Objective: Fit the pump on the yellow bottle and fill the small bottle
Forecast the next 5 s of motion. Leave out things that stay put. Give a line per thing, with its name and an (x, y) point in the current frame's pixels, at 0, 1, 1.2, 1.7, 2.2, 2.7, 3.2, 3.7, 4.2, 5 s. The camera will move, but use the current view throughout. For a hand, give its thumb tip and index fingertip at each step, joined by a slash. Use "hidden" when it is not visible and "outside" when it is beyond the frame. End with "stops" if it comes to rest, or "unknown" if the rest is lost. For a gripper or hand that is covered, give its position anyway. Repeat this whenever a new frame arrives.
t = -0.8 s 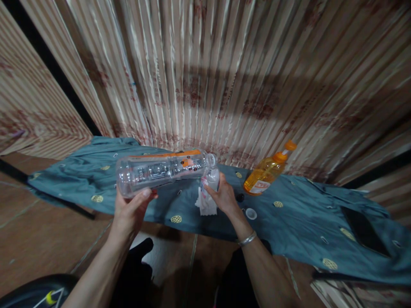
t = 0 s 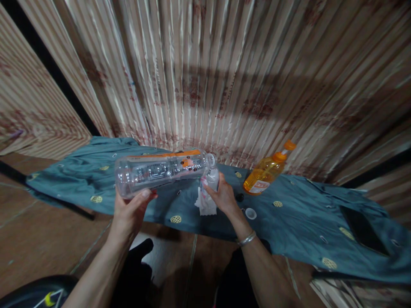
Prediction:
left hand: (154, 189)/(136, 169) (154, 189)/(140, 174) (154, 189)/(141, 175) (154, 189)/(139, 171) (153, 189)/(136, 168) (153, 189)/(138, 172) stops

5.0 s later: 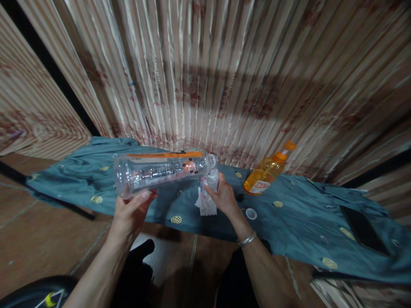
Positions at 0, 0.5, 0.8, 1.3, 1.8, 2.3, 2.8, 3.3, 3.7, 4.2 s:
large clear plastic bottle with orange strip: (162, 171) (165, 172) (165, 171) (168, 172) (161, 171) (160, 170) (160, 170) (157, 169) (155, 170) (153, 171)
left hand: (153, 190)/(139, 174) (156, 190)/(141, 174) (153, 188)/(144, 189) (144, 188)/(145, 184) (137, 183)/(133, 182) (136, 183)/(135, 178) (134, 183)/(133, 173) (137, 187)/(126, 163) (133, 189)/(124, 169) (129, 188)/(123, 170)

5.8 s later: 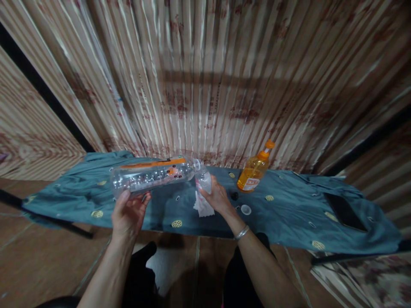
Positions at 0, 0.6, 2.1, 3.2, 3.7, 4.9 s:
left hand: (132, 188)/(127, 188) (128, 188)/(126, 187) (148, 187)/(135, 188) (138, 185)/(136, 184) stops

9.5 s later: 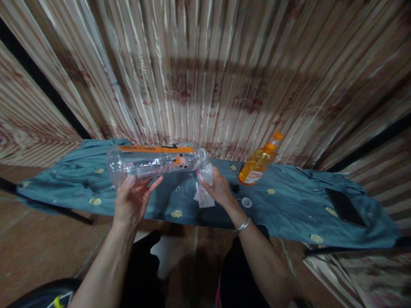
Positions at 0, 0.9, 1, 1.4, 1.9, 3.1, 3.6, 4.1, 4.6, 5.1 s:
left hand: (137, 174)/(134, 170) (152, 175)/(137, 173) (152, 174)/(138, 173) (154, 175)/(137, 174) (153, 176)/(137, 172) (137, 172)/(135, 170) stops

